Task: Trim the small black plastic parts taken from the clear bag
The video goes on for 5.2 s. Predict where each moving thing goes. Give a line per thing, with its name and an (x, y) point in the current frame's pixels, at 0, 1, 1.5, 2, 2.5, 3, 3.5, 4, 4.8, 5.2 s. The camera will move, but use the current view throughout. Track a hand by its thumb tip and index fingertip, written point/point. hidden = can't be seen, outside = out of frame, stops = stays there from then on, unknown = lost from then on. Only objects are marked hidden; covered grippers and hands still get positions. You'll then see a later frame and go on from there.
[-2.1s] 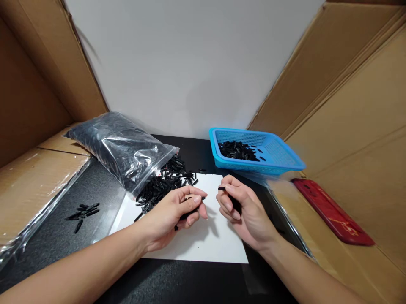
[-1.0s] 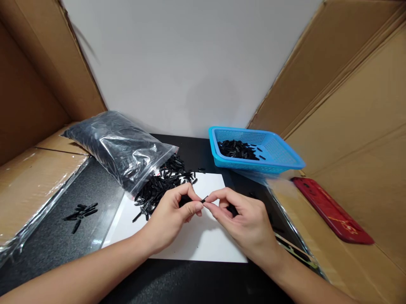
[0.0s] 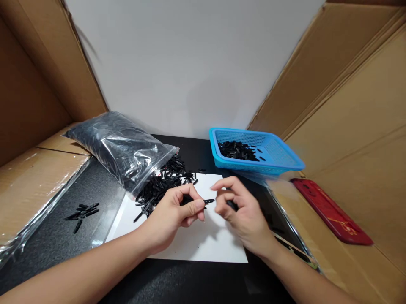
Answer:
handful of small black plastic parts: (186, 201) (185, 208) (186, 208) (185, 207) (184, 211) (182, 211) (186, 209) (183, 203) stops
small black plastic part: hidden (201, 200) (203, 199) (207, 194) hidden hidden hidden hidden hidden hidden
small black plastic part: hidden hidden hidden hidden (200, 197) (206, 192) (206, 195) (233, 210) hidden hidden
left hand: (214, 200)/(199, 209) (205, 187)/(200, 197) (196, 188)/(201, 189) (200, 186)/(201, 196) (203, 188)/(195, 205) (201, 204)/(205, 195) (203, 191)/(204, 201) (206, 195)/(203, 192) (207, 192)/(202, 204) (206, 192)/(200, 210)
right hand: (210, 202)/(213, 197) (206, 200)/(200, 200) (208, 197)/(204, 200) (211, 191)/(213, 197) (202, 201)/(203, 195) (210, 194)/(206, 194) (209, 195)/(204, 195) (235, 199)/(232, 205) (207, 197)/(202, 200) (208, 198)/(208, 205)

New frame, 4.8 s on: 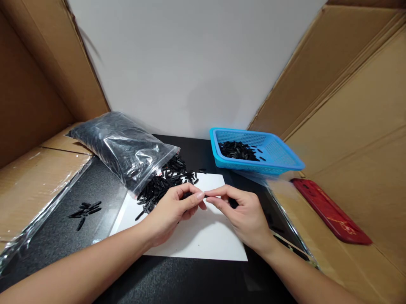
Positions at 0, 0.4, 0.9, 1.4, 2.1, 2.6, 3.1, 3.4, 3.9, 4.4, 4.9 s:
handful of small black plastic parts: (185, 199) (185, 200) (188, 204) (187, 203) (187, 201) (186, 209) (188, 212) (185, 210) (184, 200) (185, 209) (188, 213)
small black plastic part: (206, 196) (205, 201) (210, 209) (212, 197) (209, 197) hidden hidden hidden hidden hidden hidden
small black plastic part: hidden hidden hidden hidden hidden hidden (197, 204) (204, 195) (206, 196) stops
left hand: (208, 191)/(203, 202) (207, 190)/(201, 208) (215, 201)/(204, 215) (210, 204)/(209, 207) (206, 196)/(208, 208) (196, 200)/(205, 191) (196, 205)/(206, 189) (205, 186)/(204, 200) (208, 190)/(202, 204) (205, 190)/(200, 205) (207, 194)/(204, 209)
right hand: (208, 196)/(203, 199) (209, 197)/(209, 203) (208, 203)/(209, 212) (216, 190)/(221, 202) (214, 188)/(221, 203) (213, 193)/(206, 194) (202, 203)/(196, 206) (210, 194)/(206, 197) (209, 192)/(207, 198) stops

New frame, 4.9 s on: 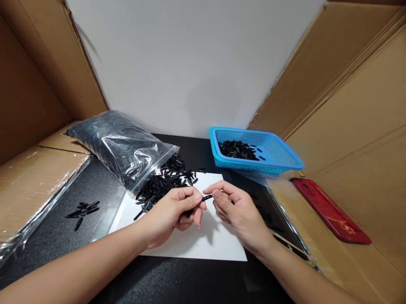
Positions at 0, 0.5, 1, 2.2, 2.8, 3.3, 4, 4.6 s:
handful of small black plastic parts: (187, 214) (187, 214) (185, 206) (179, 197) (176, 212) (175, 211) (170, 203) (176, 191)
left hand: (206, 194)/(203, 209) (202, 197)/(210, 196) (204, 193)/(211, 182) (204, 192)/(196, 203) (201, 196)/(192, 202) (189, 209)/(194, 196) (190, 183)/(193, 186) (189, 186)/(190, 179)
right hand: (210, 190)/(205, 197) (221, 179)/(228, 202) (208, 198)/(203, 199) (209, 196)/(210, 199) (206, 192)/(207, 197) (247, 197)/(251, 205) (238, 151)/(236, 158) (188, 187)/(183, 185)

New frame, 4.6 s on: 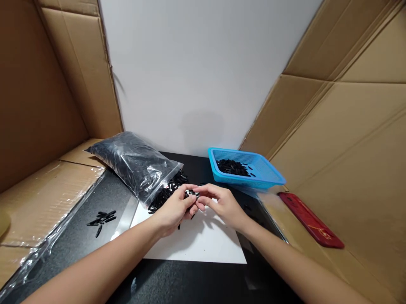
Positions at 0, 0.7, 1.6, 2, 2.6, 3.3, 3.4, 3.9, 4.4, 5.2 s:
handful of small black plastic parts: (189, 199) (195, 200) (195, 202) (197, 205) (202, 209) (195, 201) (194, 201) (191, 207) (193, 205) (191, 204)
small black plastic part: (197, 195) (208, 199) (212, 197) (210, 197) (213, 200) (210, 194) (209, 197) (212, 197) (216, 198) hidden
small black plastic part: hidden hidden hidden hidden hidden hidden hidden hidden (204, 191) (209, 199)
left hand: (200, 194)/(200, 189) (209, 191)/(209, 189) (214, 196)/(210, 206) (210, 201)/(208, 209) (212, 207)/(214, 212) (210, 194)/(207, 204) (210, 194)/(207, 206) (200, 193)/(208, 198) (204, 186)/(202, 197) (208, 191)/(206, 206)
right hand: (199, 196)/(194, 195) (212, 203)/(212, 202) (216, 198)/(215, 199) (216, 199)/(209, 200) (220, 201)/(219, 212) (221, 193)/(214, 186) (215, 197)/(209, 196) (214, 197)/(214, 196) (217, 196)/(222, 198) (209, 202)/(206, 200)

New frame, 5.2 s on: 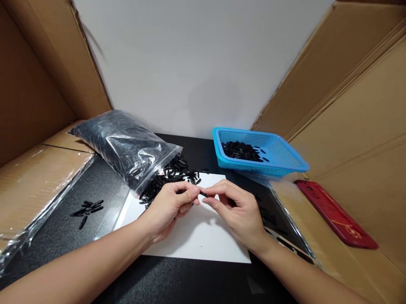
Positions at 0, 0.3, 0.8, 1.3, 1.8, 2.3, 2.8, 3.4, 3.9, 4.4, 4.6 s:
handful of small black plastic parts: (181, 198) (179, 206) (185, 204) (191, 197) (190, 204) (187, 196) (190, 202) (191, 198) (192, 200) stops
small black plastic part: hidden hidden hidden (195, 192) (205, 188) (205, 188) (206, 187) hidden hidden hidden hidden
small black plastic part: hidden hidden hidden hidden hidden hidden hidden (203, 192) (205, 190) (206, 190) (222, 195)
left hand: (203, 184)/(199, 201) (193, 195)/(201, 183) (201, 187)/(205, 192) (207, 195)/(209, 181) (203, 191)/(203, 192) (205, 187)/(199, 195) (203, 188)/(202, 195) (205, 192)/(202, 192) (199, 200)/(198, 189) (207, 190)/(203, 196) (199, 203)/(207, 189)
right hand: (204, 197)/(200, 194) (205, 192)/(207, 191) (210, 187)/(212, 195) (213, 188)/(216, 189) (208, 187)/(206, 188) (207, 190)/(205, 186) (209, 186)/(210, 191) (207, 184)/(208, 193) (208, 185)/(208, 191) (209, 184)/(213, 193) (220, 179)/(224, 191)

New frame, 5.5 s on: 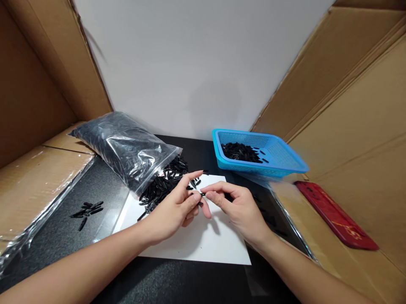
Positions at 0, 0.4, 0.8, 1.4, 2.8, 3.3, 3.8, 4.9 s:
handful of small black plastic parts: (190, 199) (191, 201) (193, 199) (190, 200) (189, 210) (187, 212) (186, 206) (184, 203)
small black plastic part: hidden hidden (203, 200) (203, 198) (211, 194) hidden hidden hidden
left hand: (208, 190)/(205, 175) (208, 192)/(210, 176) (206, 199)/(211, 185) (207, 193)/(208, 183) (205, 192)/(215, 190) (205, 196)/(213, 180) (202, 199)/(207, 190) (202, 184)/(197, 197)
right hand: (205, 191)/(201, 192) (207, 189)/(204, 192) (211, 183)/(214, 194) (215, 181)/(211, 194) (214, 184)/(220, 197) (205, 192)/(202, 193) (209, 187)/(208, 190) (213, 183)/(219, 192)

